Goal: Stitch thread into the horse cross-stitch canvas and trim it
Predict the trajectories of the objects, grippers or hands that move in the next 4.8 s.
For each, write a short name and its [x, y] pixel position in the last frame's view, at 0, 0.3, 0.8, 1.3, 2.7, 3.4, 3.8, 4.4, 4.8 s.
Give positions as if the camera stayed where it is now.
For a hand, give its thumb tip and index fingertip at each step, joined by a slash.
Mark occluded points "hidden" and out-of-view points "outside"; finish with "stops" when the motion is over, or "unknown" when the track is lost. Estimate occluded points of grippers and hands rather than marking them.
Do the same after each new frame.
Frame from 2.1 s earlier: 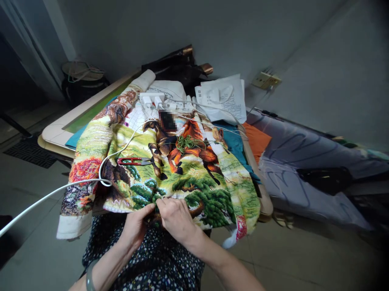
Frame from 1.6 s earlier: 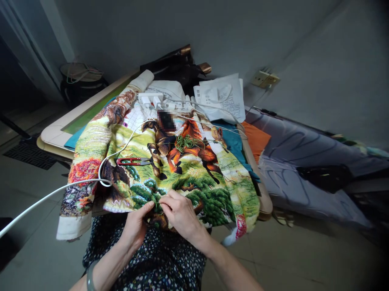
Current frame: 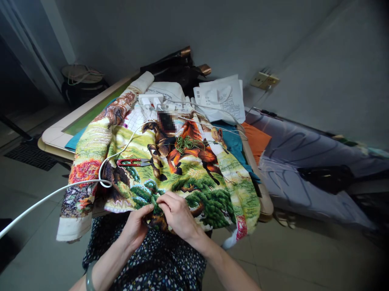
needle with green thread: [157, 203] [151, 201] [157, 187] [158, 204] stops
right hand: [160, 202]/[154, 205] [155, 202]/[151, 207] [161, 178]/[162, 185] [160, 204]/[156, 207] [161, 206]/[159, 209] [161, 202]/[162, 207] stops

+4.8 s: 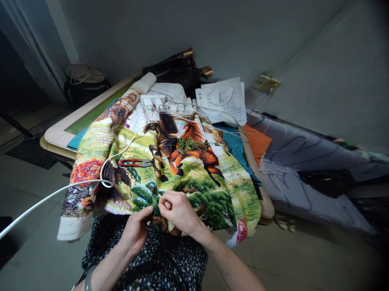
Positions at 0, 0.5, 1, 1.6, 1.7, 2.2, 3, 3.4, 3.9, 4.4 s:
needle with green thread: [159, 205] [155, 207] [157, 207] [159, 204] [158, 203] [156, 203] [177, 202] [170, 214] [167, 211] [167, 210]
left hand: [154, 206]/[152, 207] [153, 206]/[152, 206] [153, 204]/[151, 202] [151, 205]/[149, 203] [150, 205]/[148, 204] [138, 225]/[130, 226] [135, 210]/[137, 206] [138, 215]/[139, 202] unknown
right hand: [164, 203]/[162, 210] [157, 206]/[153, 210] [160, 204]/[157, 210] [161, 203]/[157, 204] [159, 202]/[156, 203] [158, 201]/[155, 205] [180, 208]/[176, 206] [173, 216]/[167, 216] [169, 213]/[165, 213] [168, 213]/[164, 212]

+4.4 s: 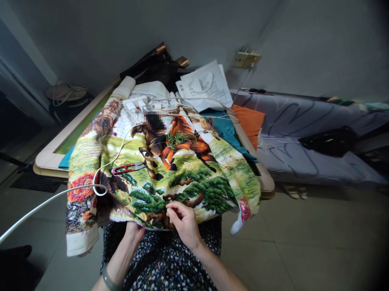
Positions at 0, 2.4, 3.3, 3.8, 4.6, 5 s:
horse cross-stitch canvas: [164, 167] [163, 166] [165, 153] [161, 153] stops
needle with green thread: [167, 207] hidden [171, 168] [157, 184] stops
left hand: [143, 200]/[142, 195] [147, 189]/[159, 182] unknown
right hand: [168, 209]/[164, 210] [168, 236]/[162, 244] [173, 161]/[174, 166] [159, 182]/[155, 189] [158, 182]/[153, 187] [159, 182]/[153, 186]

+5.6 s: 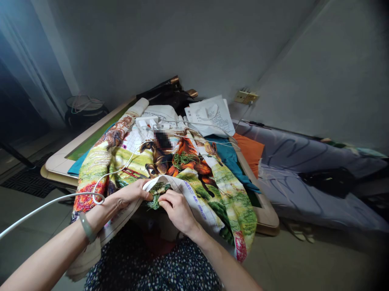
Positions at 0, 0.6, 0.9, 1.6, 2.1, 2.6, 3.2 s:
needle with green thread: [158, 200] [157, 199] [157, 200] [155, 200] [150, 199] [109, 234] [144, 244]
left hand: [154, 200]/[162, 188] [154, 200]/[162, 188] [154, 200]/[161, 190] [154, 199]/[159, 192] [157, 194]/[158, 191] stops
right hand: [160, 200]/[156, 205] [162, 199]/[157, 207] [163, 200]/[158, 207] [158, 198]/[154, 205] [157, 201]/[151, 201] [110, 236]/[112, 238] [143, 248]/[138, 251]

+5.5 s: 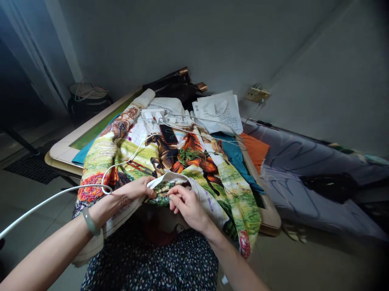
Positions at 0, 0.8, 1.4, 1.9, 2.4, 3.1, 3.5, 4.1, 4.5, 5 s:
needle with green thread: [168, 194] [171, 200] [165, 207] [163, 207] [163, 207] [191, 190] [166, 203] [164, 202] [163, 206] [175, 194]
right hand: [168, 195]/[167, 199] [173, 201]/[170, 203] [168, 206]/[164, 209] [165, 207]/[159, 210] [165, 208]/[162, 213] [198, 183]/[199, 188] [169, 202]/[166, 206] [168, 204]/[162, 208] [165, 206]/[162, 210] [188, 186]/[185, 186]

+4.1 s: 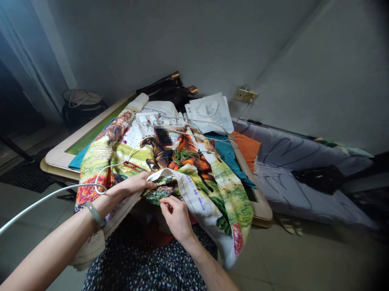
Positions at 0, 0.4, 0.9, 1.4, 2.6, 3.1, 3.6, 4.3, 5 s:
horse cross-stitch canvas: [167, 167] [166, 166] [168, 168] [166, 167] [167, 172] [173, 172] [172, 172] [173, 170] [168, 173]
red thread snips: [132, 167] [132, 167] [132, 167] [132, 167] [160, 151] [178, 205] [161, 213] [215, 206] [215, 221]
needle with green thread: [160, 201] [159, 204] [169, 192] [158, 192] [141, 201] [145, 204] [147, 215] hidden hidden
left hand: [159, 187]/[161, 184] [159, 188]/[157, 185] [158, 200]/[161, 200] [157, 192]/[156, 197] [137, 200]/[141, 202] [142, 204]/[143, 211] [141, 213]/[143, 220] [159, 138]/[157, 141] [155, 211]/[163, 199]
right hand: [164, 202]/[158, 206] [161, 205]/[158, 208] [180, 183]/[178, 184] [195, 169]/[194, 173] [155, 158]/[154, 151] [187, 199]/[181, 206] [158, 215]/[162, 218] [206, 204]/[204, 205] [213, 219]/[210, 224]

